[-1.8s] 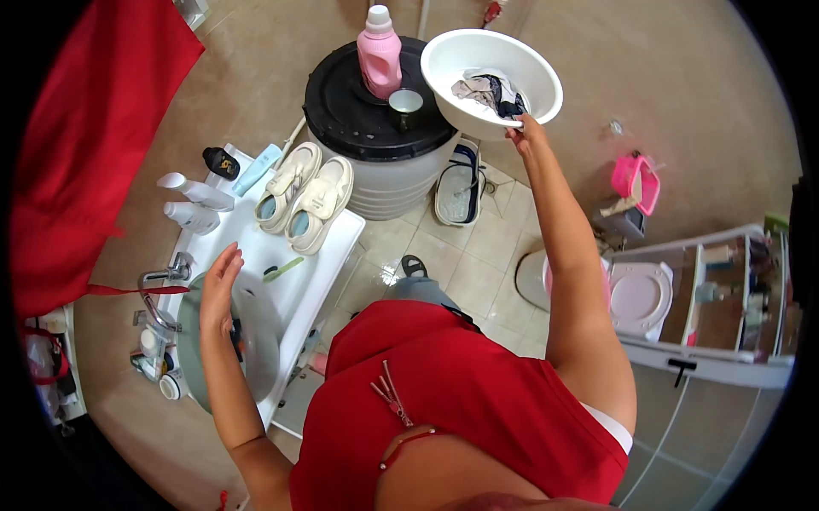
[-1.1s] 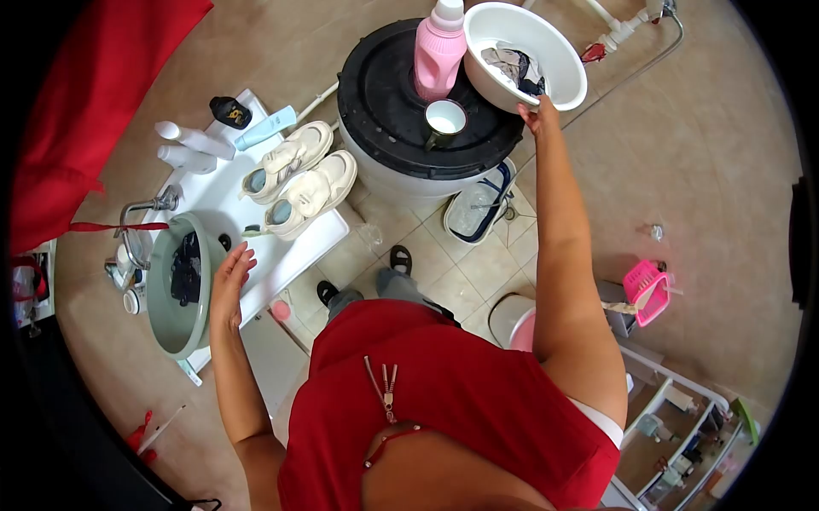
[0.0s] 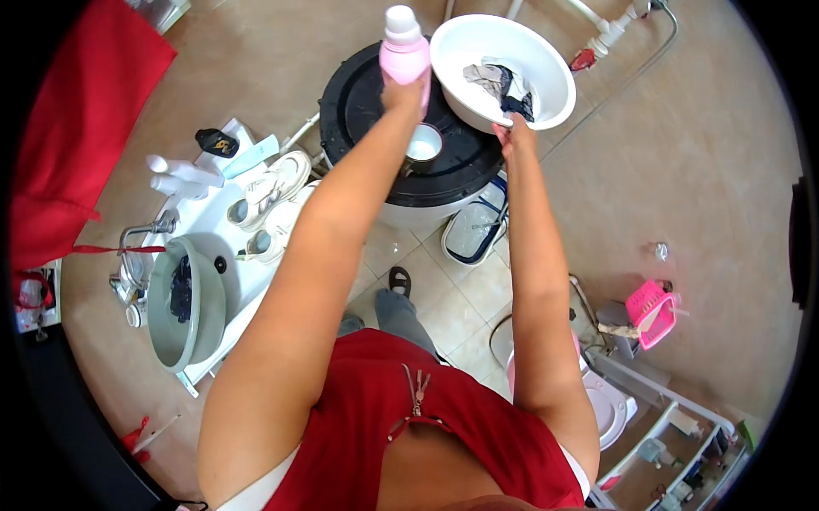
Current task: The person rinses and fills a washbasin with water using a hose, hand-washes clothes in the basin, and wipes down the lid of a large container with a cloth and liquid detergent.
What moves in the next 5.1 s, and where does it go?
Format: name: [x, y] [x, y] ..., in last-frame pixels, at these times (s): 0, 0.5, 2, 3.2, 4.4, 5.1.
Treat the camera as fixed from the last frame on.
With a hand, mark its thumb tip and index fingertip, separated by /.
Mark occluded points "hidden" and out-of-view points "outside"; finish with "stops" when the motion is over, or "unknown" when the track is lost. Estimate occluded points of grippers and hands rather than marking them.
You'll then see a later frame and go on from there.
white plastic basin with laundry: [502, 73] [460, 58] [381, 77] stops
pink detergent bottle: [404, 61] [344, 67] [313, 150] stops
dark navy cloth: [180, 289] [180, 289] [181, 288] [169, 315] [160, 307] [147, 324]
left hand: [421, 85]/[403, 82] [356, 78]/[344, 74] [187, 299]/[168, 288] [162, 294]/[167, 301] [146, 308]/[153, 294] [147, 308]/[156, 300]
right hand: [510, 113]/[508, 115] [478, 93]/[475, 98] [290, 251]/[288, 227] [171, 288]/[170, 296] [165, 279]/[166, 284] [151, 333]/[142, 307]

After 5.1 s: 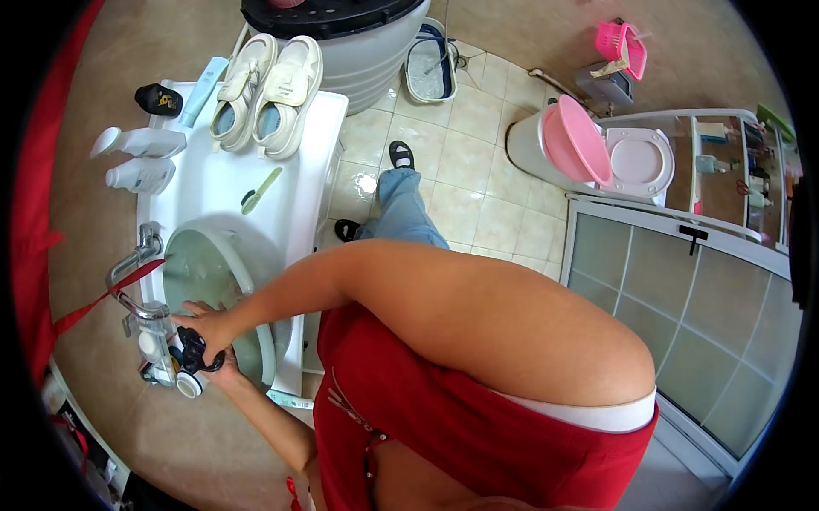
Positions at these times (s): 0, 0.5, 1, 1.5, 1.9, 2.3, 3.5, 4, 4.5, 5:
dark navy cloth: [196, 350] [212, 368] [196, 361] [190, 347] [185, 336] [181, 326] [229, 371] [347, 216] [477, 77] outside
left hand: [187, 344]/[189, 325] [184, 364]/[186, 333] [169, 345]/[175, 310] [175, 345]/[187, 309] [166, 342]/[171, 324] [174, 329]/[180, 320] [197, 399]/[205, 369] [263, 229]/[297, 191] [446, 43]/[448, 46] [366, 3]/[347, 5]
right hand: [208, 360]/[176, 337] [217, 367]/[200, 374] [199, 364]/[193, 364] [191, 385]/[188, 386] [176, 370]/[176, 369] [171, 331]/[171, 332] [227, 347]/[214, 343] [320, 160]/[294, 198] [472, 50]/[470, 66] outside

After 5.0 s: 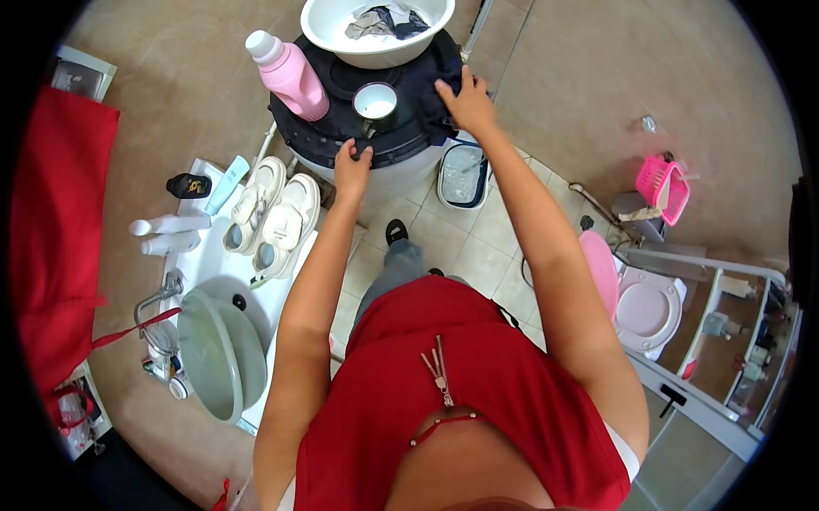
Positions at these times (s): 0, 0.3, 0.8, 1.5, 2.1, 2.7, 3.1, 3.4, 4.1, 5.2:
pink detergent bottle: [290, 79] [290, 79] [290, 79] [290, 79] [290, 79] [290, 79] [290, 79] [290, 79] [290, 79] [311, 84]
dark green enamel mug: [375, 106] [374, 105] [385, 96] [469, 136] [429, 185] [219, 458] [238, 422] [241, 427] [243, 412] [243, 412]
dark navy cloth: [443, 100] [443, 81] [426, 107] [508, 155] [468, 183] [422, 162] [407, 179] [421, 150] [398, 124] [372, 95]
left hand: [367, 149]/[353, 143] [373, 125]/[359, 128] [392, 116]/[396, 133] [459, 167]/[453, 154] [429, 213]/[411, 212] [232, 458]/[236, 457] [249, 423]/[253, 422] [249, 421]/[259, 423] [255, 341]/[254, 345] [321, 90]/[312, 88]
right hand: [438, 86]/[466, 70] [415, 116]/[422, 95] [414, 127]/[413, 108] [465, 137]/[450, 121] [442, 140]/[428, 150] [418, 120]/[411, 129] [410, 131]/[397, 135] [441, 104]/[437, 107] [369, 140]/[366, 116] [381, 89]/[358, 90]

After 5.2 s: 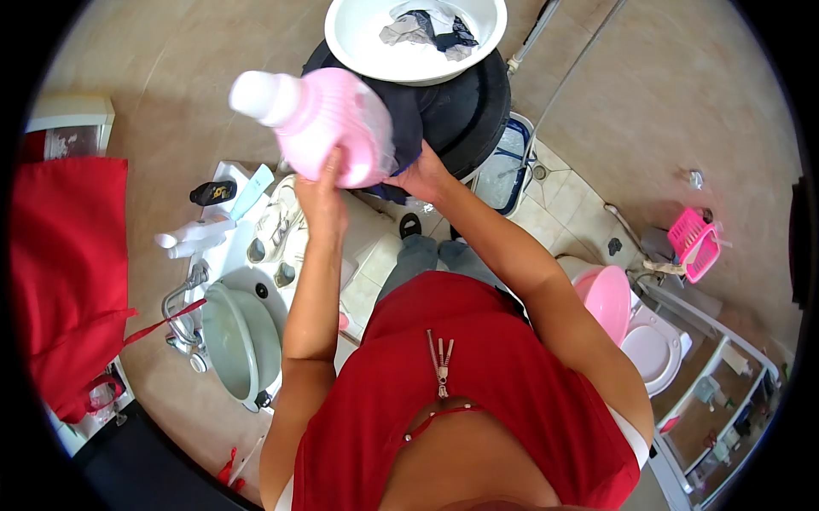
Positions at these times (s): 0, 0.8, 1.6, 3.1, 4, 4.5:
pink detergent bottle: [329, 125] [268, 126] [272, 121] [232, 151] [236, 128] [221, 113]
dark navy cloth: [399, 134] [418, 152] [381, 161] [337, 71] [402, 146] [388, 146]
left hand: [335, 150]/[327, 142] [257, 143]/[260, 145] [255, 141]/[262, 145] [222, 166]/[223, 166] [225, 143]/[226, 146] [208, 125]/[209, 127]
right hand: [410, 129]/[384, 126] [435, 144]/[430, 137] [385, 143]/[373, 144] [326, 78]/[328, 53] [390, 139]/[380, 126] [359, 147]/[345, 137]

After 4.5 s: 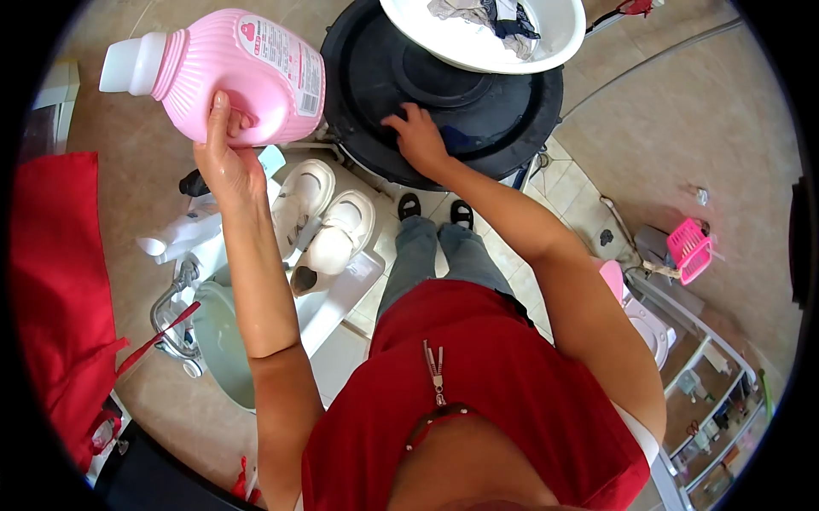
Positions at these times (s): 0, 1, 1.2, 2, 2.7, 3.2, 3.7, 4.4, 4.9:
white plastic basin with laundry: [482, 18] [482, 18] [482, 18] [482, 18] [482, 18] [498, 5] [650, 134] [624, 299] [610, 311]
pink detergent bottle: [237, 79] [283, 90] [302, 87] [318, 100] [311, 103] [287, 119] [322, 105] [327, 101] [323, 98]
dark navy cloth: [435, 135] [514, 143] [511, 160] [536, 132] [508, 146] [501, 144] stops
left hand: [222, 95]/[224, 98] [278, 102]/[275, 103] [300, 100]/[295, 97] [323, 122]/[314, 112] [315, 127]/[308, 121] [291, 134]/[286, 127] [320, 118]/[304, 104] [327, 114]/[311, 99] [322, 115]/[314, 102]
right hand: [400, 133]/[384, 120] [544, 160]/[525, 148] [490, 159]/[469, 141] [505, 129]/[499, 125] [477, 154]/[471, 146] [534, 42]/[519, 52] [614, 174]/[603, 162] [602, 318]/[599, 316] [601, 320]/[601, 327]

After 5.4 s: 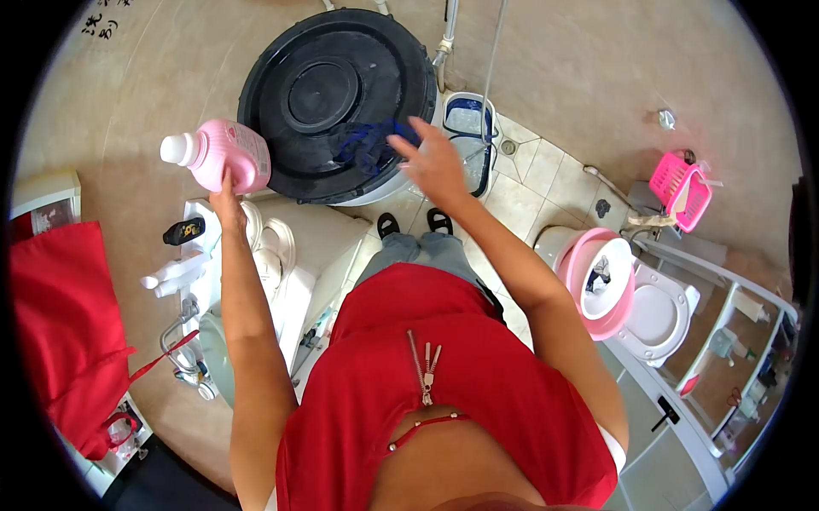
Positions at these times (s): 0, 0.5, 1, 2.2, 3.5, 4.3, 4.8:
pink detergent bottle: [225, 157] [222, 157] [220, 159] [192, 163] [219, 159] [228, 123] [239, 118]
dark navy cloth: [372, 144] [394, 57] [382, 103] [271, 111] [324, 84] [342, 111] [246, 44]
left hand: [227, 169]/[226, 165] [227, 173]/[226, 168] [226, 177]/[226, 173] [205, 181]/[201, 176] [231, 176]/[227, 171] [236, 134]/[238, 130] [251, 130]/[251, 129]
right hand: [407, 165]/[398, 140] [380, 51]/[383, 46] [376, 119]/[384, 120] [268, 135]/[264, 131] [299, 91]/[285, 84] [334, 94]/[330, 84] [252, 67]/[239, 56]

